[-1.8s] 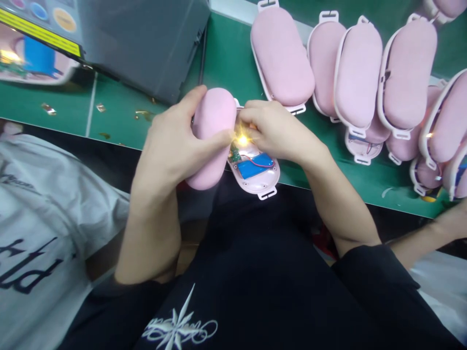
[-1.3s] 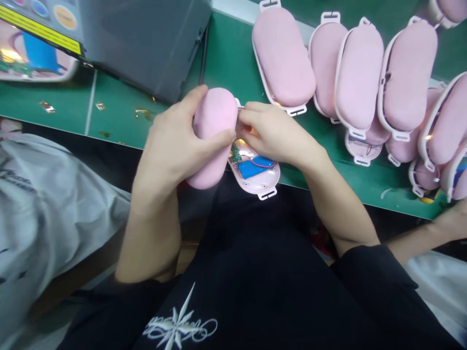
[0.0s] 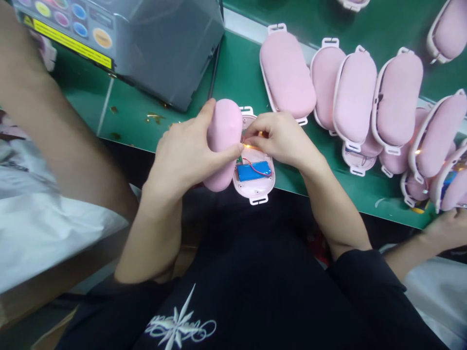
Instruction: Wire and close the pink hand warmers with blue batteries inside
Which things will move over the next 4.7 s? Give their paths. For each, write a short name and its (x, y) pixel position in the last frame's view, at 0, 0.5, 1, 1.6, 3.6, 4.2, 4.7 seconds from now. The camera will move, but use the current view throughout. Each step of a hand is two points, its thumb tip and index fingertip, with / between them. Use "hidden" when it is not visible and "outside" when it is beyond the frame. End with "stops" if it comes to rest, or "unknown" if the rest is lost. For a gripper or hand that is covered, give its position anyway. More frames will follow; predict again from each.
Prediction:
pink hand warmer: (241, 154) (239, 154) (239, 155) (240, 152) (241, 155) (247, 149) (292, 164)
left hand: (241, 144)/(216, 99) (239, 148)/(215, 101) (241, 144)/(228, 109) (243, 142)/(225, 102) unknown
right hand: (250, 138)/(246, 145) (250, 137)/(244, 144) (250, 136)/(246, 142) (252, 138)/(247, 143) (243, 128)/(237, 134) (262, 179)/(266, 146) (276, 208)/(316, 146)

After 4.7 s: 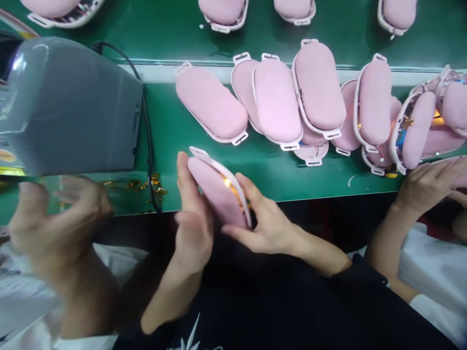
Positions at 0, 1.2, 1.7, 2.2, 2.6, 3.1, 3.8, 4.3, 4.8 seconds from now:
pink hand warmer: (220, 193) (235, 204) (239, 260) (200, 221) (266, 181) (256, 189) (266, 191) (274, 192) (268, 186)
left hand: (188, 196)/(170, 146) (237, 226)/(233, 174) (224, 316)/(268, 224) (224, 233)/(237, 186) (247, 198)/(254, 174) unknown
right hand: (227, 236)/(237, 168) (248, 225)/(234, 185) (249, 256)/(227, 208) (256, 227)/(244, 181) (281, 192)/(275, 178) (273, 202)/(270, 180) (281, 206)/(280, 194) (280, 206)/(277, 193) (283, 200)/(281, 196)

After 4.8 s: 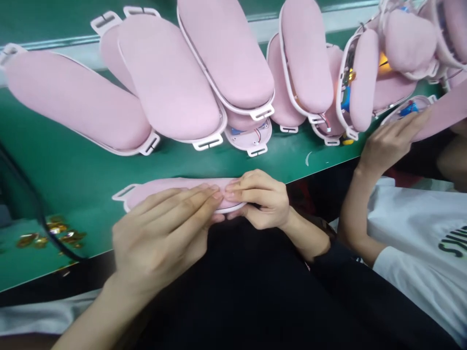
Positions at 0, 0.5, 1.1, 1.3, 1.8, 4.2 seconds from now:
pink hand warmer: (193, 194) (197, 197) (166, 199) (168, 199) (193, 202) hidden
left hand: (210, 209)/(230, 199) (184, 215)/(182, 198) (164, 220)/(159, 194) (167, 228)/(161, 199) (180, 236)/(170, 221) (123, 200)/(122, 180)
right hand: (224, 204)/(220, 199) (226, 211)/(220, 196) (178, 204)/(172, 191) (164, 218)/(160, 205) (184, 235)/(189, 212) unknown

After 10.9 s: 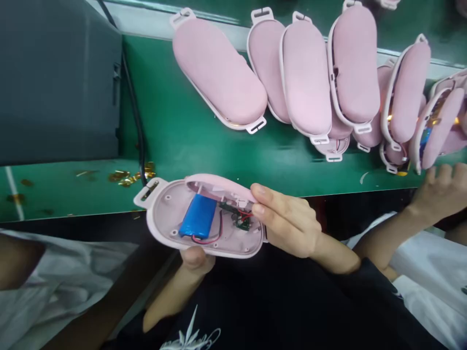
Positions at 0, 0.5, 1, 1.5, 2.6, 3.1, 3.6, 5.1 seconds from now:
pink hand warmer: (207, 216) (222, 274) (222, 218) (243, 219) (248, 272) (248, 250) (271, 190) (266, 204)
right hand: (262, 210)/(247, 206) (253, 268)/(225, 245) (258, 252)/(243, 204) (269, 248)/(249, 196) (268, 270)/(229, 217) (264, 218)/(215, 240) (301, 197)/(293, 181) (286, 221)/(284, 209)

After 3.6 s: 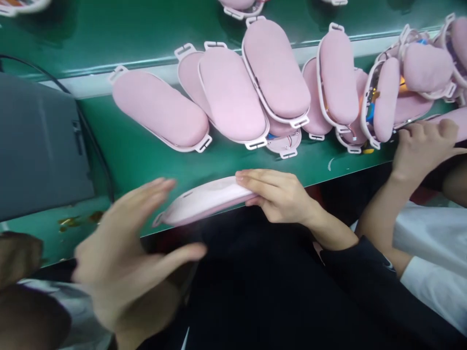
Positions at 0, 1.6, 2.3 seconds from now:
pink hand warmer: (212, 199) (190, 205) (154, 176)
left hand: (209, 237)/(177, 190) (214, 235)/(208, 220) (218, 226)/(205, 208)
right hand: (249, 199)/(232, 187) (238, 225)/(229, 214) (218, 212)/(219, 202)

